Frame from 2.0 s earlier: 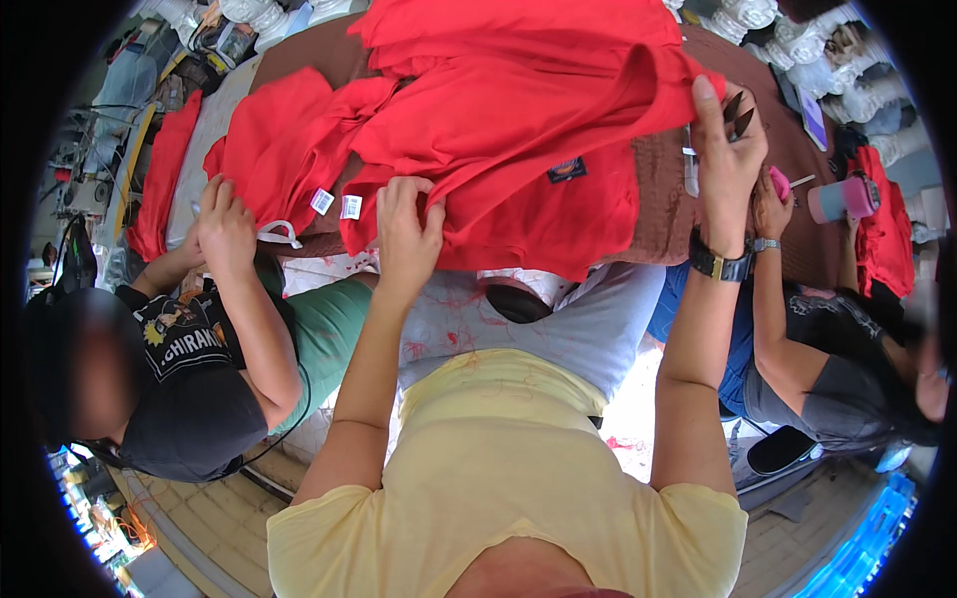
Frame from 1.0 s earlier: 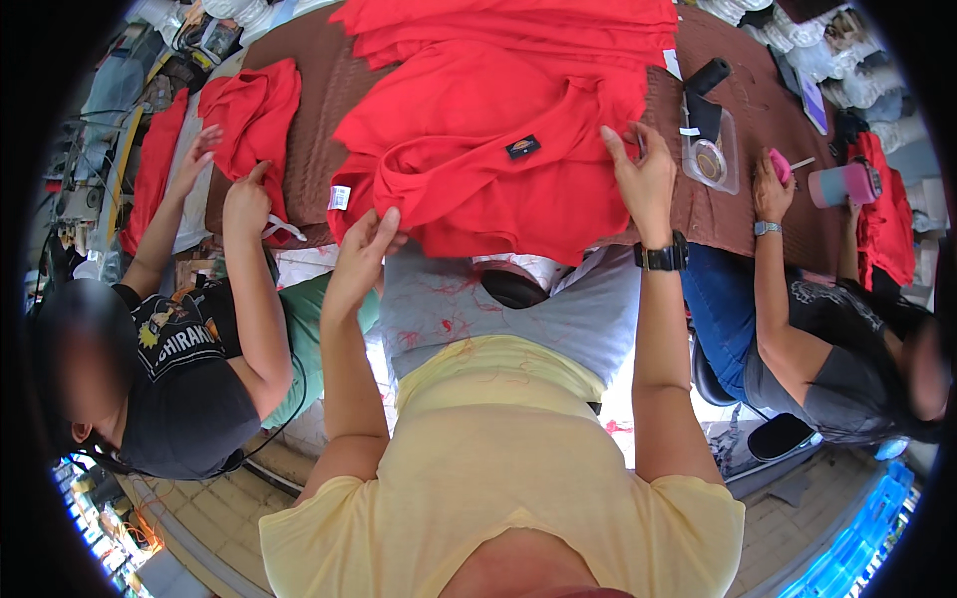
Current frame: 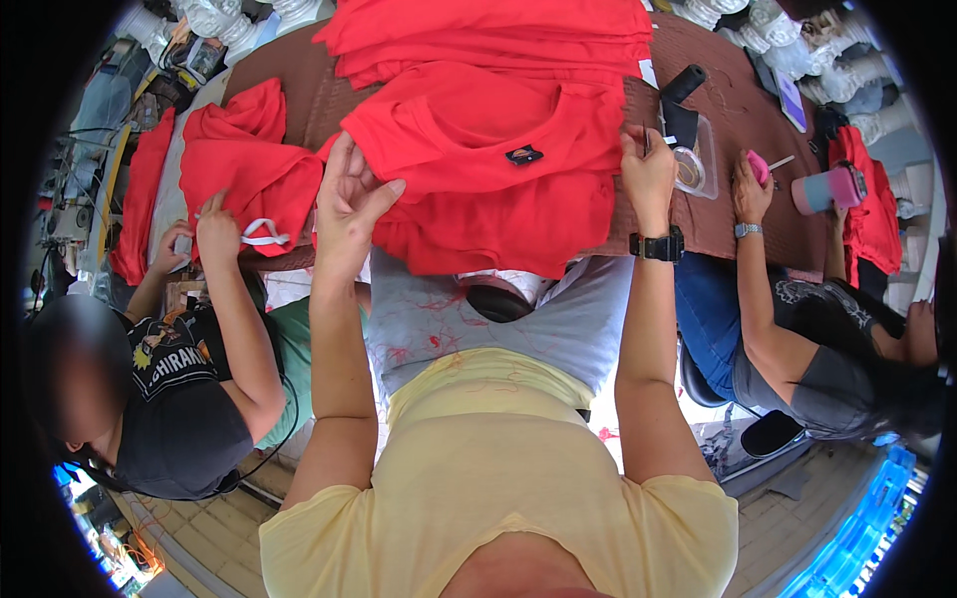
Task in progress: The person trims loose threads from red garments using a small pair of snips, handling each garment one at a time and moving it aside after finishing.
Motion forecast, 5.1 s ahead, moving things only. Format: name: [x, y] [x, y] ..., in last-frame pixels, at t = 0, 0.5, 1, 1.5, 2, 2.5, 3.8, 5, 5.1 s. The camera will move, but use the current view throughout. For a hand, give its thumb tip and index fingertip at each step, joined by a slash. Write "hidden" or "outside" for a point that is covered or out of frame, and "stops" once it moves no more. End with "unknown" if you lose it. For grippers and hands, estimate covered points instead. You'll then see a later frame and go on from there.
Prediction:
red garment with black label and white tag: [486, 157] [461, 156] [484, 163] [474, 161] [464, 163] [457, 142] [482, 167] stops
small black thread snips: [646, 142] [523, 153] [680, 166] [495, 166] [454, 166] [583, 94] [604, 215] [612, 221] [611, 220]
left hand: [402, 182]/[369, 119] [453, 182]/[433, 118] [418, 183]/[403, 181] [384, 113]/[380, 113] [418, 197]/[391, 168] [418, 127]/[397, 49] [548, 196]/[546, 171] [565, 193]/[569, 173] [566, 194]/[573, 175]
right hand: [626, 135]/[632, 130] [476, 145]/[485, 134] [648, 155]/[655, 146] [473, 176]/[475, 158] [454, 169]/[451, 156] [540, 83]/[539, 69] [562, 206]/[565, 187] [576, 205]/[580, 193] [581, 201]/[585, 194]

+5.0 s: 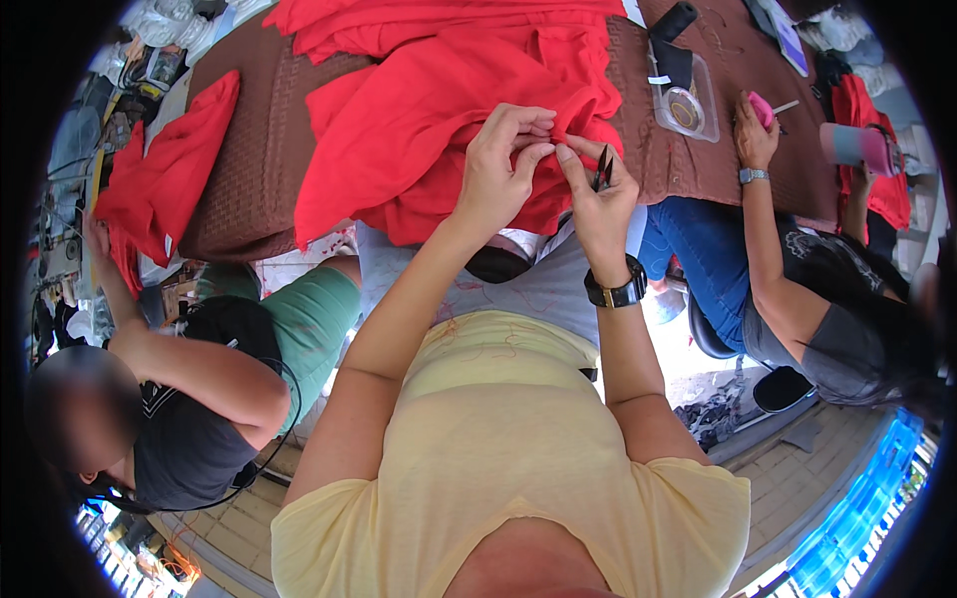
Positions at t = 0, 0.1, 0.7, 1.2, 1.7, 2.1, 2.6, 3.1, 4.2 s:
small black thread snips: [603, 169] [601, 168] [601, 201] [568, 186] [567, 179] [600, 151] [570, 186] [570, 182] [584, 164]
left hand: [547, 142]/[549, 121] [548, 143]/[554, 122] [545, 151]/[548, 147] [543, 152]/[542, 151] [546, 155]/[545, 153] [548, 159]/[546, 144] [542, 155]/[540, 153] stops
right hand: [561, 154]/[565, 141] [566, 150]/[570, 142] [564, 176]/[574, 162] [576, 156]/[554, 198] [569, 152]/[563, 192] [570, 137]/[572, 152] [579, 156]/[560, 199] [569, 153]/[564, 188] [557, 149]/[557, 165]

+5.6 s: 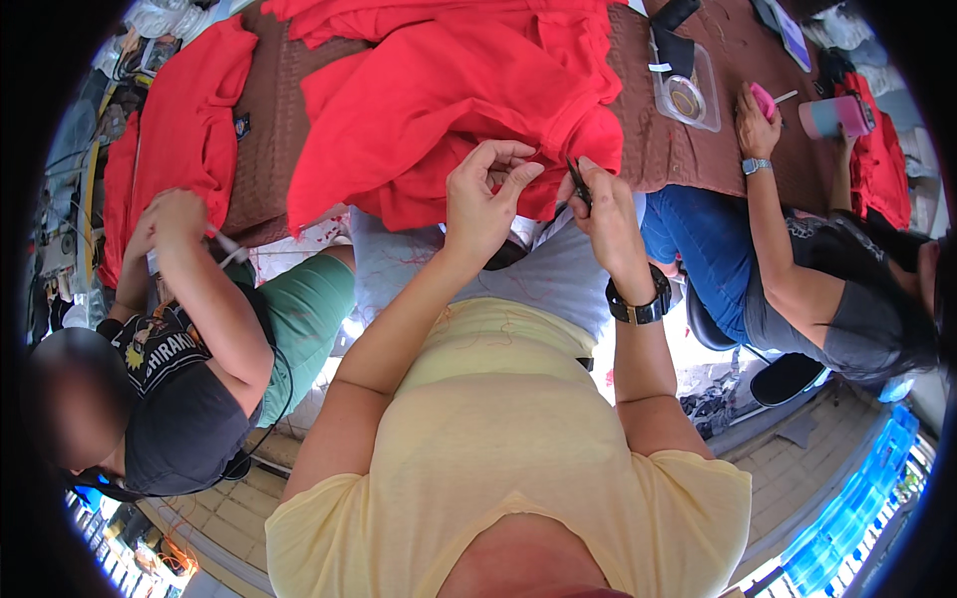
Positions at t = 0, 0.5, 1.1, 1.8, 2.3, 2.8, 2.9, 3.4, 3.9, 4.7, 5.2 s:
small black thread snips: [579, 185] [568, 179] [579, 164] [592, 145] [591, 153] [521, 174] [517, 168] [523, 176] [599, 156] [588, 154] [588, 122]
left hand: [534, 168]/[527, 157] [541, 155]/[537, 152] [528, 161]/[525, 159] [493, 127]/[492, 120] [511, 124]/[504, 122] [499, 123]/[501, 132] [501, 125]/[503, 133] [494, 144]/[491, 150] [520, 149]/[500, 135] [539, 149]/[531, 147] [464, 40]/[454, 40]
right hand: [587, 162]/[566, 199] [579, 161]/[560, 199] [543, 156]/[548, 187] [548, 136]/[577, 130] [550, 145]/[574, 133] [536, 145]/[504, 180] [532, 139]/[502, 174] [529, 143]/[521, 187] [558, 154]/[585, 134] [565, 132]/[571, 100] [551, 112]/[580, 89]

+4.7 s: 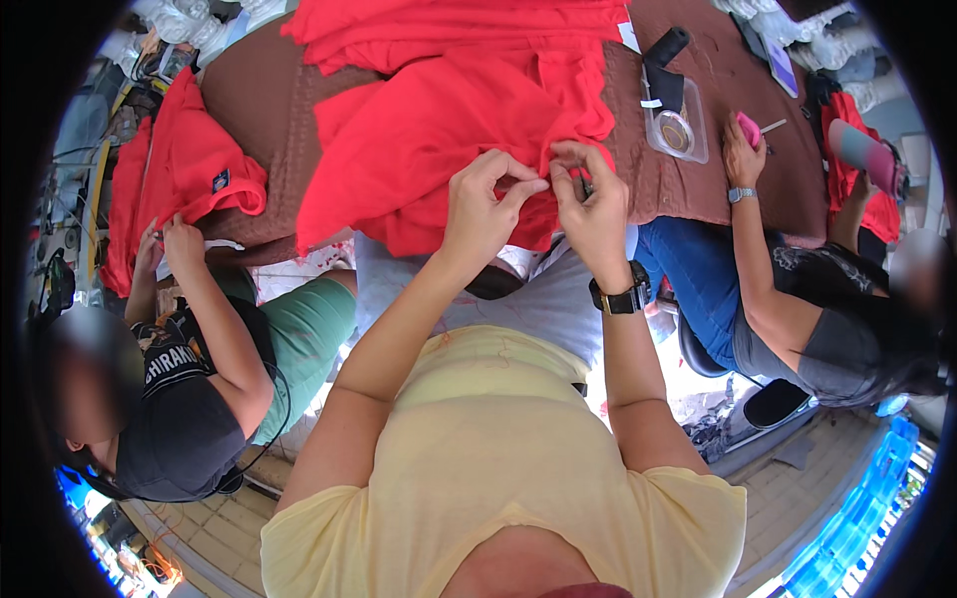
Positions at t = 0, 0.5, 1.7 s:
small black thread snips: [582, 187] [582, 157] [589, 162]
left hand: [537, 182]/[529, 180] [469, 75]/[459, 75] [417, 66]/[423, 65]
right hand: [561, 166]/[567, 136] [549, 148]/[575, 125] [556, 153]/[577, 132]

